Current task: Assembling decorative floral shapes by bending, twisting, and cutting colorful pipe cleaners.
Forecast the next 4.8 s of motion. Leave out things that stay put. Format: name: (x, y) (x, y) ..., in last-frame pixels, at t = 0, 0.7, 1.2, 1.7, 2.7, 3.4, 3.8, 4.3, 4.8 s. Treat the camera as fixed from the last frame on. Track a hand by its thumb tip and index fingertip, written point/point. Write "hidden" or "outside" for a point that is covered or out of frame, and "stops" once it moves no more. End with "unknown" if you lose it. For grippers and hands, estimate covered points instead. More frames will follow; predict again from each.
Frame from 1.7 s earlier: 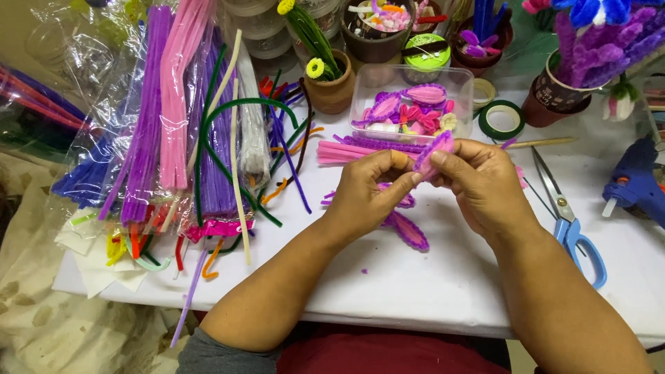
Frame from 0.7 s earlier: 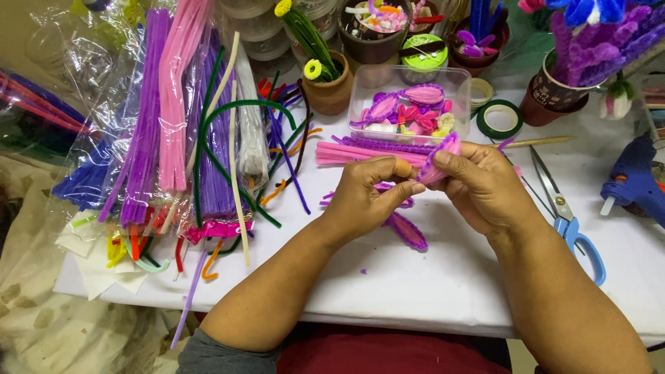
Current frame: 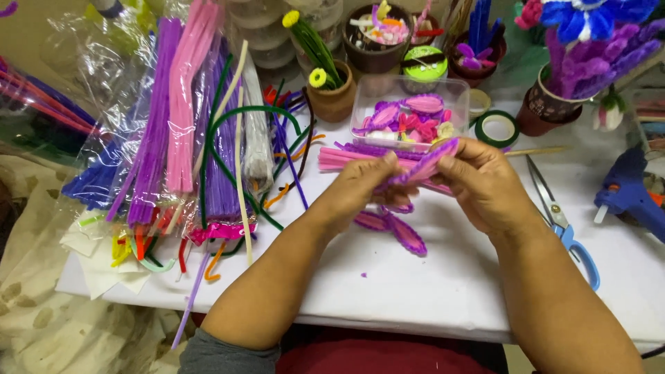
pink and purple pipe cleaner petal: (428, 165) (407, 150) (412, 154) (412, 157) (434, 149) (482, 118) (424, 96) (394, 111) (394, 111)
pink and purple pipe cleaner petal: (398, 205) (398, 205) (398, 205) (398, 205) (398, 205) (398, 205) (398, 205) (395, 196) (408, 154)
left hand: (397, 153)/(410, 173) (422, 173)/(412, 171) (414, 174)/(412, 174) (412, 174)/(411, 174) (406, 173)/(409, 173) (372, 143)/(372, 148) (373, 160)/(373, 153) (376, 167)/(382, 162) (412, 175)/(407, 165)
right hand: (435, 156)/(433, 159) (413, 166)/(415, 163) (416, 170)/(420, 172) (419, 172)/(423, 173) (406, 165)/(409, 160) (451, 134)/(453, 135) (454, 115)/(457, 88) (407, 202)/(404, 192) (430, 159)/(422, 147)

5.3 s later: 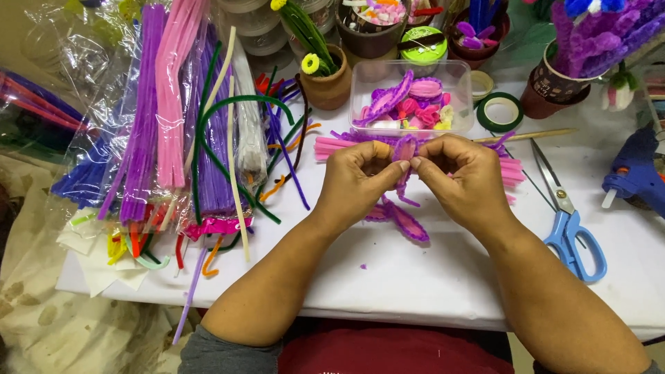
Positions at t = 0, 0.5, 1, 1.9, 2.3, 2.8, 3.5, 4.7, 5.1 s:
pink and purple pipe cleaner petal: (404, 154) (411, 165) (400, 152) (406, 156) (404, 156) (402, 156) (404, 157) (400, 162) (403, 163)
right hand: (411, 160)/(413, 160) (437, 135)/(433, 137) (408, 161)/(410, 165) (418, 161)/(420, 167) (416, 163)/(414, 168) (414, 164)/(417, 167) (412, 167)/(418, 172) (406, 174)/(406, 173) (408, 172)/(409, 171)

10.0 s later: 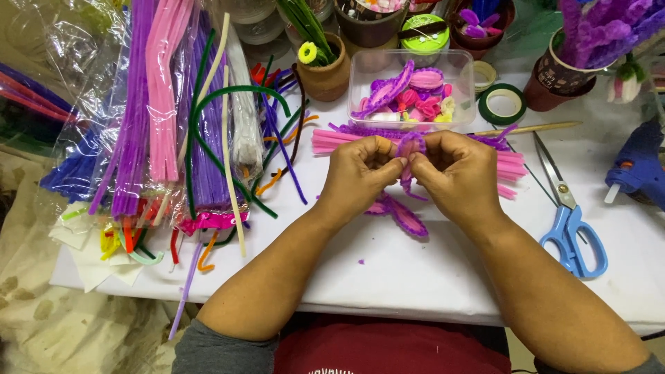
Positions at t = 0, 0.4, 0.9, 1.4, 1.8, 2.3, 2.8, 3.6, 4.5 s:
pink and purple pipe cleaner petal: (410, 151) (412, 153) (415, 155) (417, 155) (414, 154) (413, 157) (418, 146) (420, 129) (413, 143)
left hand: (408, 163)/(407, 159) (404, 166)/(403, 163) (407, 165)/(408, 166) (409, 163)/(406, 165) (413, 168)/(409, 165) (410, 173)/(408, 181) (411, 163)/(408, 165) (407, 150)/(406, 151) (412, 152)/(409, 150)
right hand: (413, 158)/(410, 155) (412, 157)/(410, 155) (411, 157)/(409, 153) (409, 156)/(405, 153) (413, 147)/(414, 139) (419, 141)/(427, 138) (423, 134)/(430, 127) (436, 128)/(446, 117) (417, 145)/(415, 146)

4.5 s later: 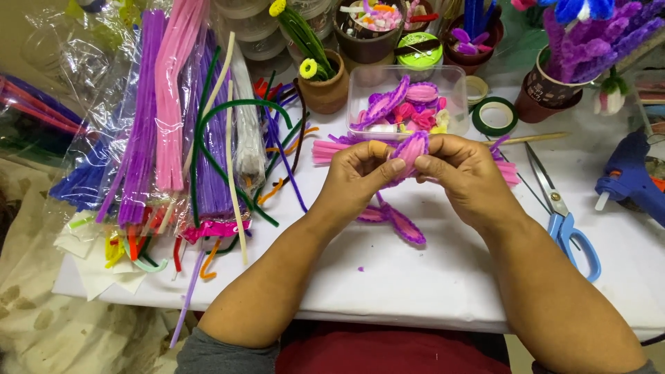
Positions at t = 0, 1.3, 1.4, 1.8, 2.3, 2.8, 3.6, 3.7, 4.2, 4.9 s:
pink and purple pipe cleaner petal: (409, 154) (427, 153) (428, 153) (431, 150) (425, 154) (427, 138) (430, 151) (429, 148) (411, 139) (422, 95)
left hand: (408, 162)/(405, 161) (418, 176)/(414, 172) (419, 176)/(414, 172) (415, 174)/(409, 171) (415, 168)/(413, 162) (408, 166)/(404, 160) (412, 177)/(408, 181) (409, 177)/(407, 181) (385, 155)/(383, 155) (396, 221)/(396, 217)
right hand: (413, 156)/(411, 157) (419, 155)/(417, 160) (420, 154)/(417, 158) (424, 145)/(421, 151) (409, 150)/(414, 159) (453, 123)/(435, 136) (404, 157)/(417, 155) (402, 157)/(415, 154) (426, 137)/(430, 129) (462, 116)/(468, 96)

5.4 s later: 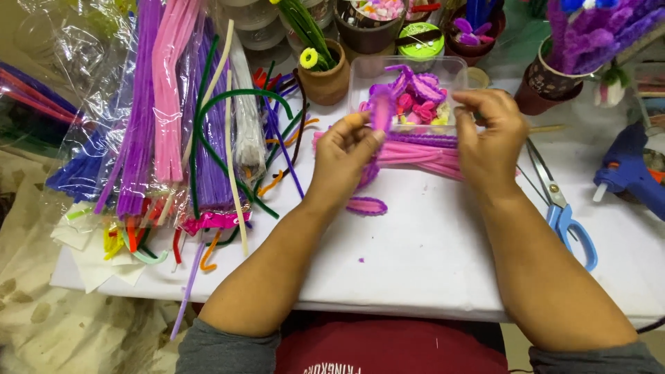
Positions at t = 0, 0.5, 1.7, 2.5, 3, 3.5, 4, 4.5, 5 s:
pink and purple pipe cleaner petal: (381, 110) (372, 110) (397, 147) (402, 149) (409, 153) stops
left hand: (382, 136)/(377, 120) (378, 131)/(373, 121) (393, 151)/(394, 149) (398, 154)/(397, 151) (403, 158)/(401, 154) stops
right hand: (455, 112)/(452, 99) (421, 95)/(426, 95) (412, 148)/(412, 151) (413, 148)/(413, 153) (417, 148)/(415, 147) (403, 157)/(399, 155) (411, 154)/(409, 154) (418, 152)/(417, 150) (411, 153)/(406, 149)

